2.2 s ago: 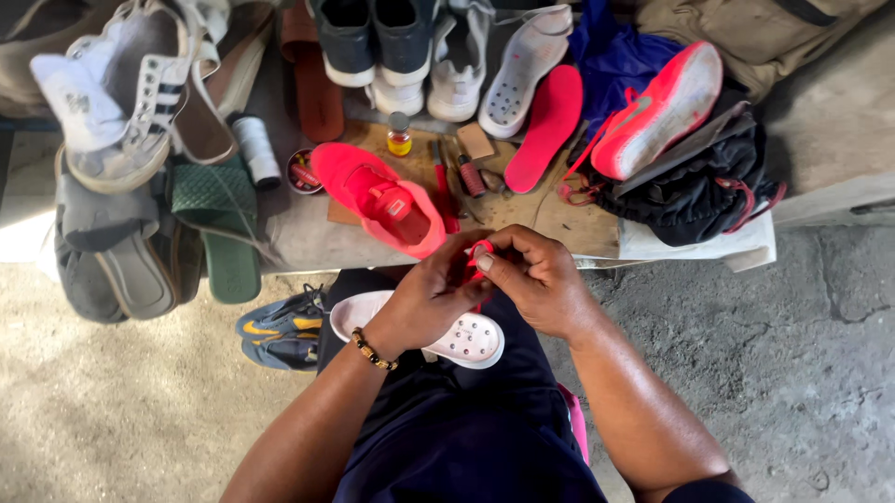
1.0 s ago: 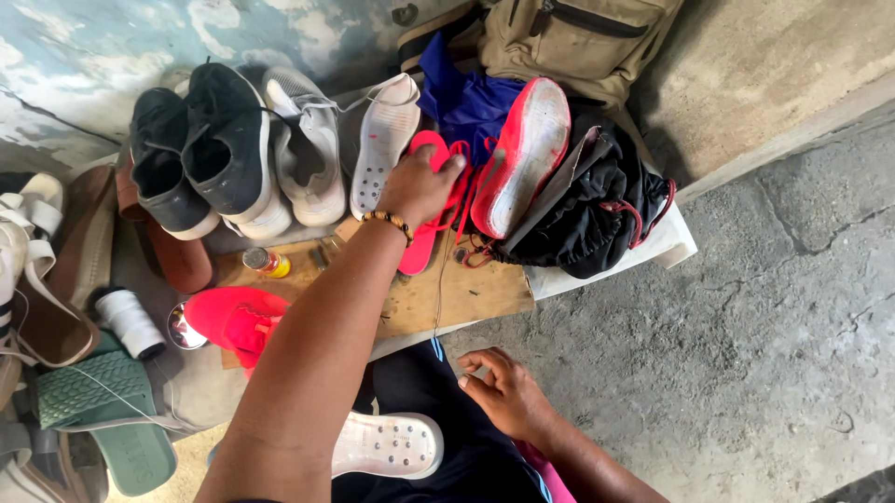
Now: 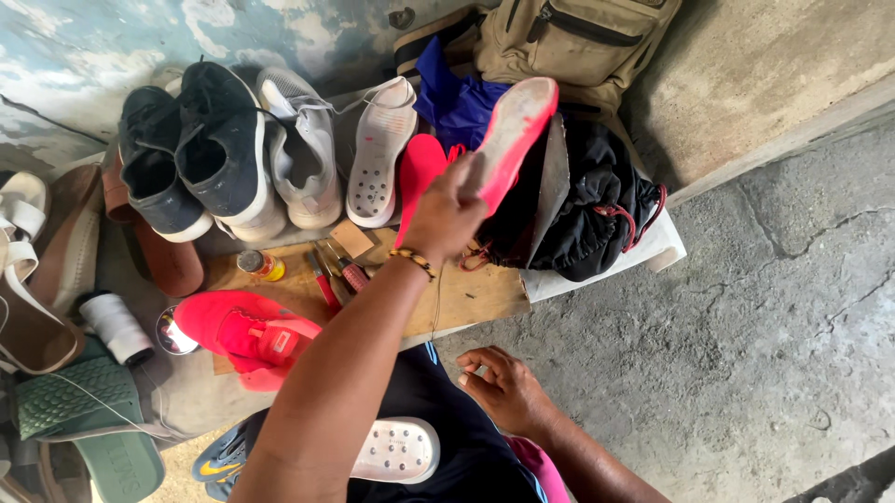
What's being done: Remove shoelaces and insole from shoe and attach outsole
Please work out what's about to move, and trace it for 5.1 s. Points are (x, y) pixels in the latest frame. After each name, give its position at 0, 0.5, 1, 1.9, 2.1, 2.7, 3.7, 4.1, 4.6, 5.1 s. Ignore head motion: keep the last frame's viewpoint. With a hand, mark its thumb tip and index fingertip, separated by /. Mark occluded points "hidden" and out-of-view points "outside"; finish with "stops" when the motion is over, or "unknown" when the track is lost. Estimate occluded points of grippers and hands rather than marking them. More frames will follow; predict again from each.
red sneaker: (506, 142) (420, 181) (373, 319) (326, 385) (329, 400) (317, 409) (317, 395) (317, 406) (292, 414) (308, 412)
red shoelace: hidden (468, 197) (394, 293) (340, 352) (331, 379) (331, 382) (330, 366) (341, 372) (358, 371) (336, 376)
left hand: (479, 207)/(474, 154) (352, 249)/(390, 230) (354, 418)/(394, 405) (366, 417)/(356, 416) (354, 441)/(347, 444) (349, 430)/(335, 419) (341, 421)/(320, 428) (318, 426)/(308, 429) (292, 422)/(282, 430) (298, 418)/(285, 423)
right hand: (465, 377)/(461, 368) (451, 360)/(450, 345) (361, 428)/(372, 387) (378, 433)/(385, 352) (399, 385)/(405, 365) (390, 397)/(391, 381) (383, 402)/(394, 381) (349, 419)/(330, 411) (410, 351)/(421, 348) (365, 412)/(368, 421)

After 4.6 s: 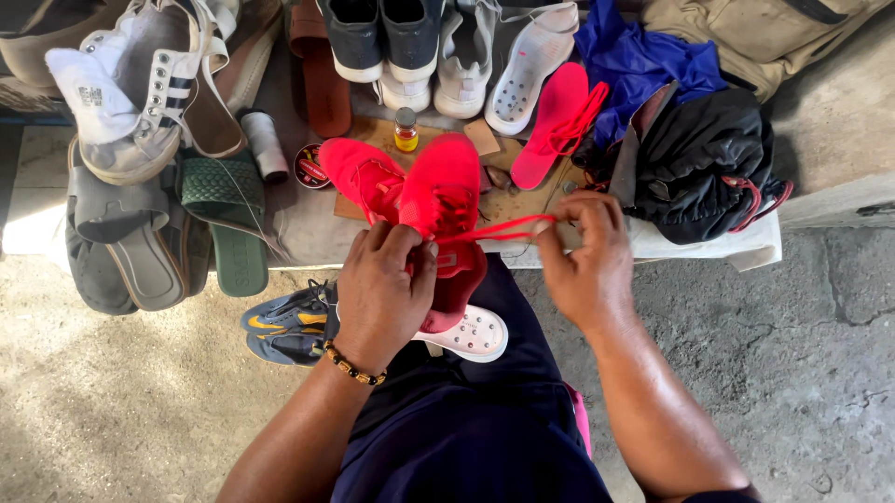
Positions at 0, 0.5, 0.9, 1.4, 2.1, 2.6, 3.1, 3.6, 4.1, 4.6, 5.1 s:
red sneaker: (445, 228) (456, 232) (451, 227) (451, 228) (454, 233) (464, 227) (454, 232) (453, 232) (464, 224) (465, 213) (466, 226)
red shoelace: (482, 231) (467, 225) (462, 217) (455, 216) (453, 240) (467, 227) (454, 215) (453, 216) (470, 217) (473, 206) (477, 215)
left hand: (427, 245)/(416, 249) (431, 245)/(419, 245) (436, 249)/(423, 250) (456, 259)/(467, 232) (463, 265)/(446, 247) (485, 281)/(480, 288) (479, 261)/(467, 264) (481, 256)/(465, 247) (447, 261)/(439, 263) (442, 250)/(430, 250) (444, 249)/(432, 248)
right hand: (545, 221)/(559, 218) (491, 258)/(495, 263) (482, 265)/(499, 204) (505, 250)/(502, 207) (509, 239)/(501, 209) (509, 238)/(505, 203) (503, 248)/(498, 212) (501, 250)/(500, 209) (515, 242)/(516, 206) (497, 249)/(493, 223) (488, 246)/(486, 232)

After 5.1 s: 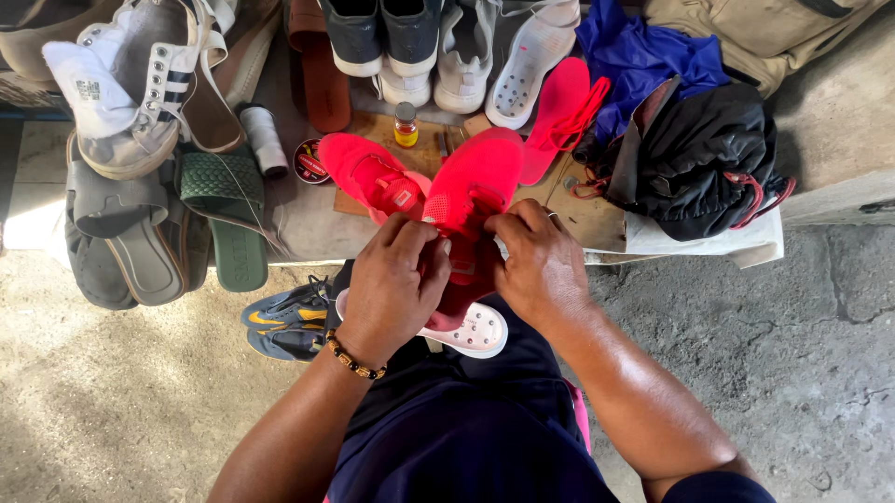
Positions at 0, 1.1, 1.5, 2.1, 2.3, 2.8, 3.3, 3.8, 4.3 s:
red sneaker: (467, 221) (460, 213) (461, 213) (464, 212) (456, 213) (454, 216) (440, 217) (454, 221) (439, 219)
red shoelace: (478, 210) (473, 206) (480, 203) (485, 209) (471, 209) (467, 206) (457, 214) (464, 210) (450, 215)
left hand: (445, 244)/(433, 243) (436, 237)/(422, 234) (430, 239)/(419, 237) (420, 240)/(408, 237) (429, 238)/(419, 241) (426, 240)/(415, 240) (410, 239)/(398, 241) (419, 241)/(407, 244) (407, 241)/(395, 242)
right hand: (489, 241)/(487, 227) (486, 221)/(489, 216) (520, 214)/(515, 188) (543, 198)/(551, 197) (532, 217)/(536, 191) (481, 223)/(484, 219) (504, 215)/(500, 207) (485, 217)/(488, 215) (496, 219)/(496, 201)

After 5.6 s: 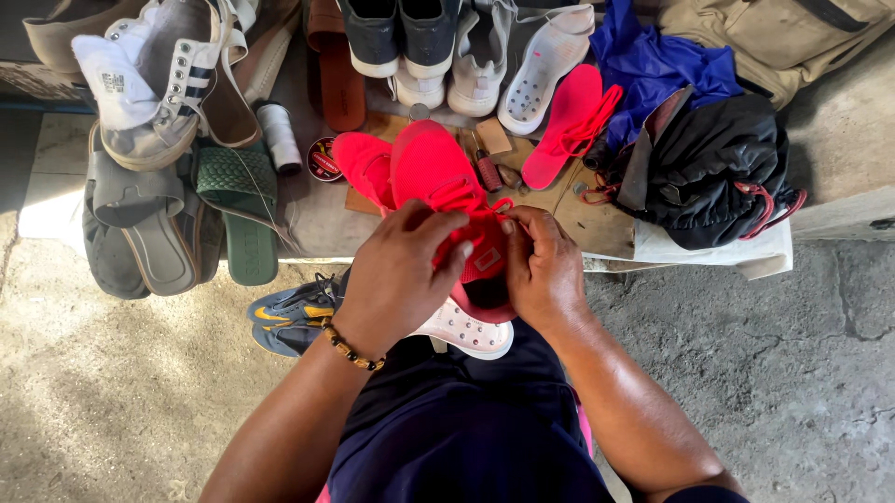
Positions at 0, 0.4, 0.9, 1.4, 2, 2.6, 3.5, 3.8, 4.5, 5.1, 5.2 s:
red sneaker: (454, 218) (458, 229) (481, 223) (473, 229) (479, 224) (472, 248) (462, 234) (489, 224) (477, 216) (484, 226) (483, 227)
red shoelace: (464, 204) (464, 219) (484, 219) (478, 246) (438, 273) (447, 262) (442, 276) (460, 248) (445, 261) (482, 216) (482, 217)
left hand: (462, 245)/(467, 220) (460, 274)/(455, 261) (454, 262)/(455, 243) (458, 299)/(439, 300) (499, 343)/(498, 280) (475, 270)/(468, 266) (475, 244)/(459, 239) (421, 238)/(418, 242) (479, 247)/(455, 242) (463, 252)/(458, 250) (462, 251)/(456, 251)
right hand: (507, 224)/(505, 215) (514, 224)/(511, 215) (536, 214)/(532, 206) (525, 212)/(521, 205) (531, 214)/(528, 206) (517, 221)/(518, 212) (501, 236)/(500, 221) (530, 217)/(532, 207) (524, 233)/(522, 221) (518, 250)/(496, 213) (505, 242)/(496, 219)

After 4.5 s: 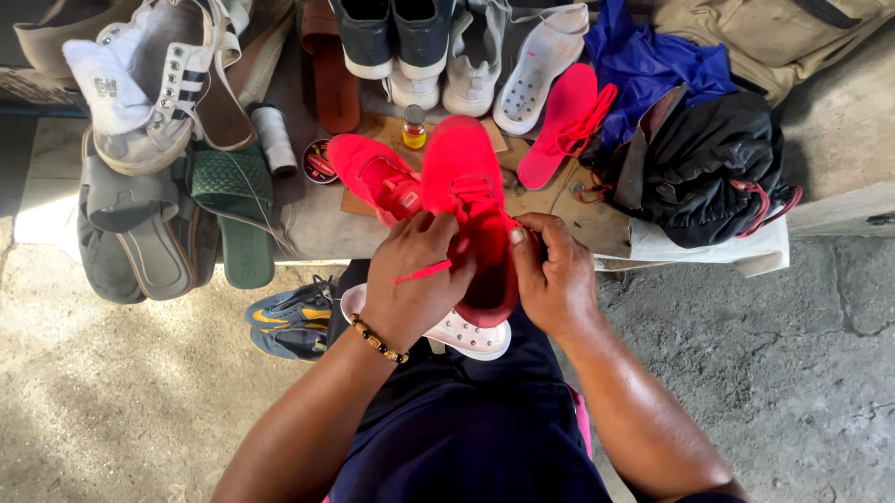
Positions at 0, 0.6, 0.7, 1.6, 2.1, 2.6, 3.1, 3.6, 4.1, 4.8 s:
red sneaker: (471, 218) (479, 227) (478, 228) (463, 239) (462, 236) (444, 240) (435, 238) (454, 235) (463, 253) (476, 254)
red shoelace: (441, 263) (477, 218) (476, 219) (484, 217) (471, 218) (486, 226) (478, 234) (469, 228) (476, 232) (448, 243)
left hand: (474, 248)/(450, 244) (458, 253)/(453, 252) (457, 253)/(451, 253) (433, 241)/(421, 245) (437, 243)/(427, 247) (423, 247)/(415, 251) (418, 244)/(406, 250) (457, 244)/(440, 234) (455, 250)/(443, 248) (396, 227)/(380, 237)
right hand: (519, 234)/(517, 222) (513, 251)/(490, 215) (500, 243)/(491, 220) (529, 205)/(532, 213) (472, 229)/(481, 229) (518, 224)/(527, 202) (489, 225)/(519, 180) (489, 248)/(494, 192) (486, 242)/(494, 217) (510, 239)/(520, 237)

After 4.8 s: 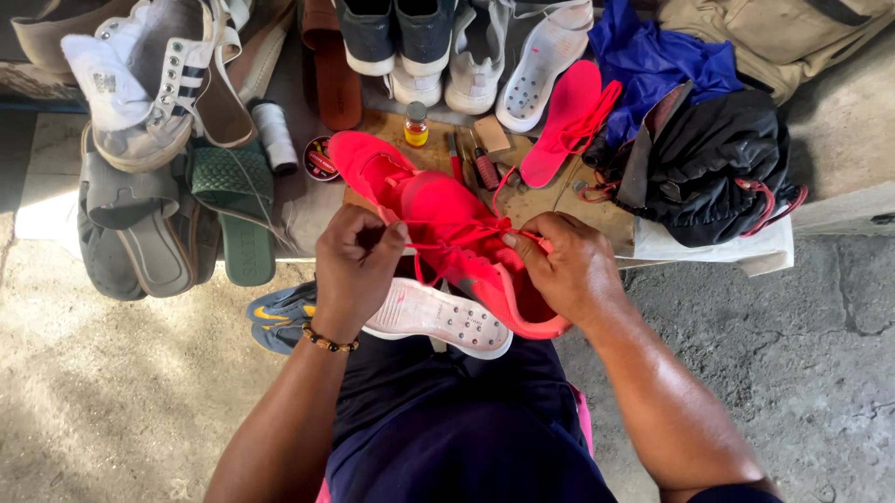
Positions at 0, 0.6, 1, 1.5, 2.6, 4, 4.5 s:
red sneaker: (478, 251) (467, 260) (478, 251) (475, 264) (474, 252) (476, 269) (478, 275)
red shoelace: (450, 240) (481, 225) (476, 219) (486, 221) (477, 228) (439, 278) (447, 307)
left hand: (398, 224)/(382, 234) (460, 231)/(451, 237) (448, 249)/(438, 212) (468, 233)/(459, 232) (478, 252)/(469, 257) (341, 152)/(335, 151) (456, 229)/(454, 222)
right hand: (513, 236)/(523, 234) (496, 250)/(492, 237) (515, 229)/(516, 236) (502, 251)/(511, 253) (510, 247)/(514, 239) (504, 267)/(504, 258) (502, 270)/(506, 266)

